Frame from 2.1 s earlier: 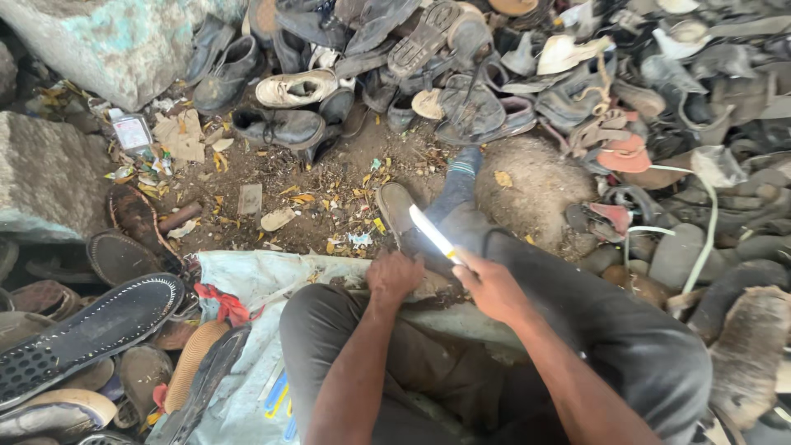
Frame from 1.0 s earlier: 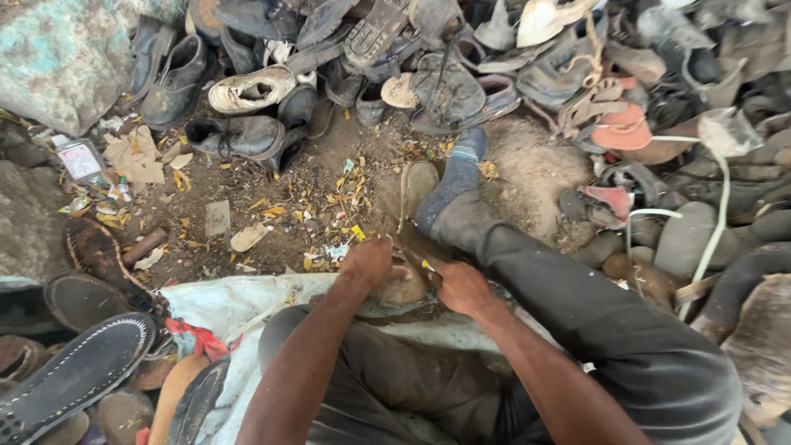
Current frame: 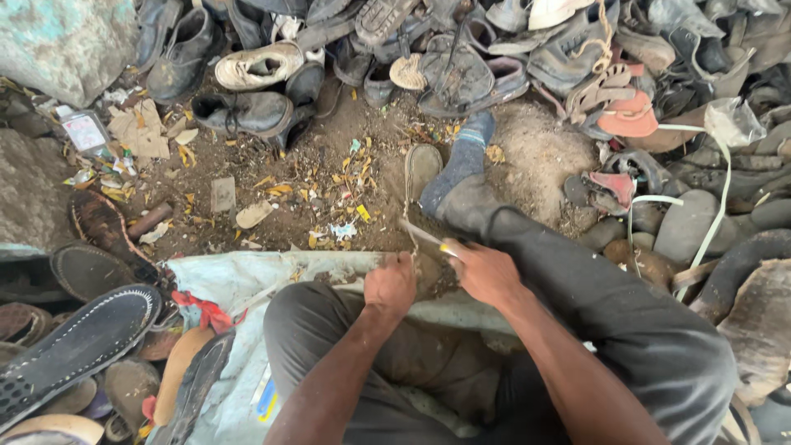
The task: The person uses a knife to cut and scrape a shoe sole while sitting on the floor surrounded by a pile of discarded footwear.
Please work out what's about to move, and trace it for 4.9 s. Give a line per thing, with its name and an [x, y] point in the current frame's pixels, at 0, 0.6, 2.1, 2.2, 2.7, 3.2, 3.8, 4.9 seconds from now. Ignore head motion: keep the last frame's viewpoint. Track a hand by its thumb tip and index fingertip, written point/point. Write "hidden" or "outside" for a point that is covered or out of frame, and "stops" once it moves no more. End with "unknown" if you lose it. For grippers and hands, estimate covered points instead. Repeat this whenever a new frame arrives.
knife with yellow band: [433, 241] [424, 246] [463, 261] [477, 253] [483, 244] [482, 245] [473, 248] [453, 247]
brown shoe sole: [421, 192] [421, 192] [421, 192] [421, 192] [417, 189] [383, 200] [391, 219] [404, 228]
tan insole layer: [424, 272] [431, 274] outside hidden hidden hidden hidden hidden
left hand: [414, 270]/[403, 261] [424, 282]/[417, 278] [706, 324]/[703, 259] [669, 294]/[658, 238] [414, 225]/[391, 223] [348, 190]/[342, 188] [425, 157]/[419, 154] [415, 232]/[411, 218]
right hand: [457, 266]/[448, 245] [458, 264]/[438, 240] [482, 286]/[486, 273] [489, 280]/[492, 267] [487, 278]/[485, 260] [485, 277]/[482, 258] [479, 278]/[477, 259] [462, 272]/[462, 263]

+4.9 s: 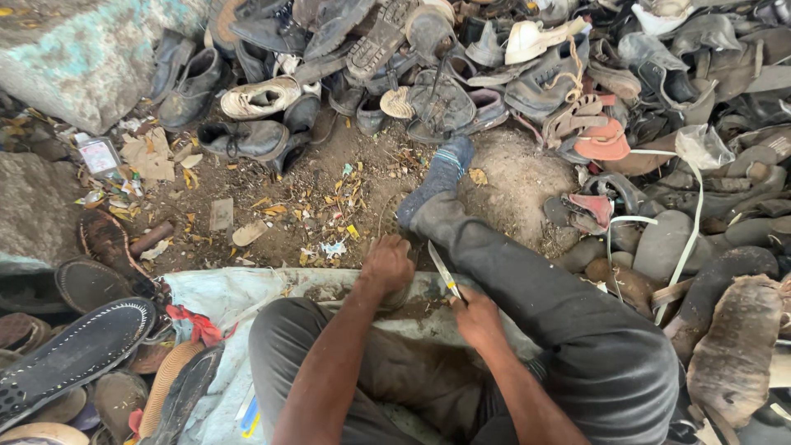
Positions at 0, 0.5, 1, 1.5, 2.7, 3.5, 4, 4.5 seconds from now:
knife with yellow band: [445, 272] [437, 275] [436, 277] [434, 276] [456, 309] [431, 290] [429, 285] [428, 293]
brown shoe sole: [395, 253] [399, 246] [399, 241] stops
left hand: [407, 258]/[404, 243] [409, 262]/[405, 255] [410, 257]/[410, 252] [412, 258]/[412, 254] [423, 259]/[410, 257] [410, 246]/[403, 257] stops
right hand: [454, 298]/[454, 289] [446, 300]/[448, 291] [443, 298]/[447, 280] [443, 301]/[445, 280] [463, 328]/[466, 310] [437, 312]/[440, 296] [435, 303]/[437, 286] [435, 313]/[441, 300]

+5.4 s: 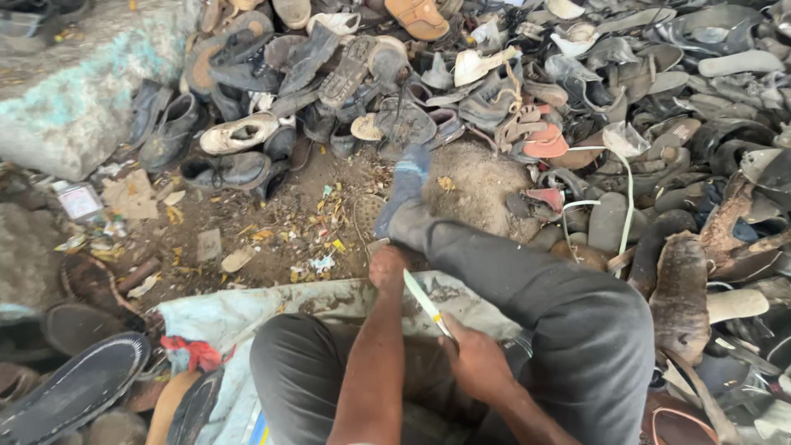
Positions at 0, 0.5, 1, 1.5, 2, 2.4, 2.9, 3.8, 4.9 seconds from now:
knife with yellow band: [426, 304] [424, 278] [428, 280] [432, 284] [431, 283] [434, 282] [439, 297] [439, 302] [412, 310]
left hand: [390, 244]/[390, 256] [396, 245]/[398, 260] [400, 248]/[401, 268] [401, 256]/[400, 268] [403, 260]/[403, 269] [403, 257]/[399, 272] [405, 258]/[399, 271] [400, 258]/[393, 273] [373, 261]/[370, 269]
right hand: [445, 340]/[444, 314] [437, 301]/[436, 283] [440, 297]/[446, 292] [445, 301]/[443, 290] [445, 305]/[443, 286] [444, 302]/[445, 291] [452, 318]/[451, 294] [446, 331]/[448, 305] [416, 340]/[422, 316]

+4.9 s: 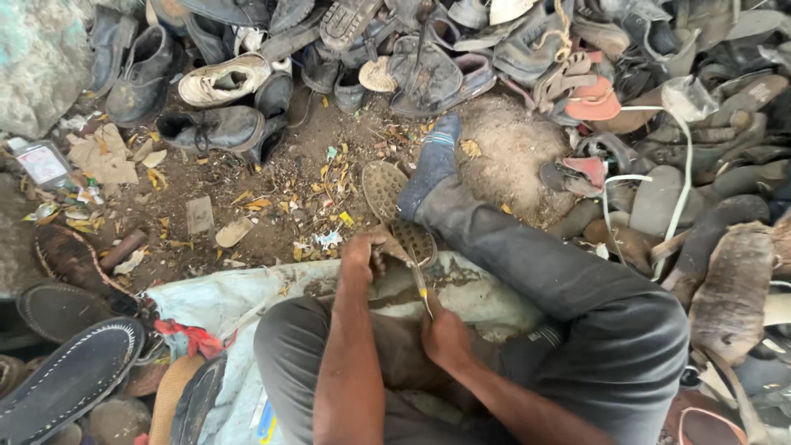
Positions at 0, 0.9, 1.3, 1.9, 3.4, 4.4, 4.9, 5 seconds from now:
knife with yellow band: [421, 288] [426, 276] [407, 239] [395, 246] [412, 252] [431, 262] [422, 266] [442, 267]
left hand: [380, 234]/[377, 243] [377, 236]/[351, 212] [382, 231]/[369, 224] [372, 237]/[360, 228] [376, 255]/[356, 260] [404, 270]/[380, 276] [407, 279]/[382, 278] [408, 284]/[383, 281]
right hand: [425, 320]/[431, 294] [434, 314]/[438, 283] [419, 267]/[421, 247] [407, 266]/[404, 253] [436, 275]/[425, 251] [454, 274]/[441, 257] [452, 277]/[432, 260] [462, 279]/[444, 258]

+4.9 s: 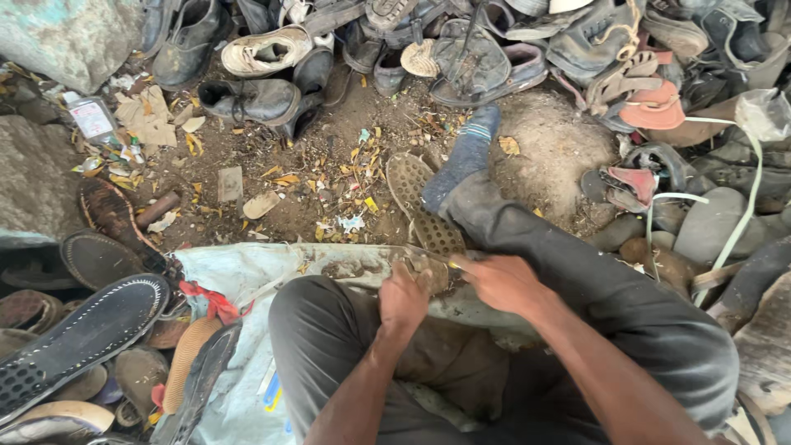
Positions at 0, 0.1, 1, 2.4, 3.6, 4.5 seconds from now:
knife with yellow band: [445, 261] [465, 265] [432, 256] [475, 261] [433, 250] [420, 276]
dark boot with tan lace: [593, 37] [593, 37] [593, 37] [593, 37] [593, 37] [575, 53]
left hand: [427, 271]/[403, 267] [428, 277]/[403, 270] [439, 298]/[425, 285] [555, 253]/[547, 220] [75, 262]/[19, 258] [504, 94]/[496, 92]
right hand: [474, 276]/[455, 256] [484, 279]/[468, 256] [471, 274]/[444, 254] [493, 300]/[493, 280] [449, 279]/[451, 255] [429, 296]/[429, 269]

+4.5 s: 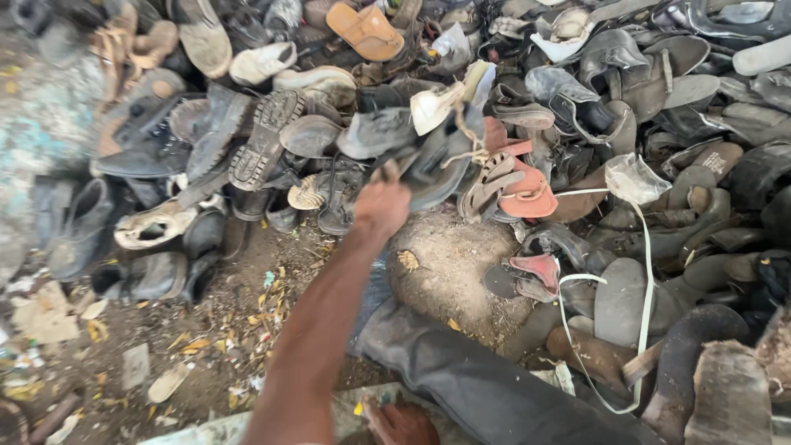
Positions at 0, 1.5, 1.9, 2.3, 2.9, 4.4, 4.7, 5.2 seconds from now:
knife with yellow band: [361, 409] [410, 392] [419, 375] [419, 378] [405, 386] [380, 359] [383, 383] [375, 415]
dark boot with tan lace: [435, 167] [331, 323] [322, 305] stops
small dark brown shoe: [393, 167] [327, 385] [299, 368] [313, 361] [331, 358] [339, 367] [337, 367] [331, 375]
left hand: [396, 204]/[390, 202] [330, 366]/[291, 335] [277, 357]/[247, 371] [324, 370]/[298, 327] [362, 352]/[331, 332] [340, 341]/[333, 338] [336, 341]/[329, 340] [327, 336]/[321, 332]
right hand: [376, 429]/[369, 399] [430, 429]/[433, 394] [432, 417]/[433, 382] [432, 415]/[434, 382] [420, 436]/[423, 398] [400, 382]/[399, 372] [397, 400]/[395, 385] [382, 427]/[381, 412]

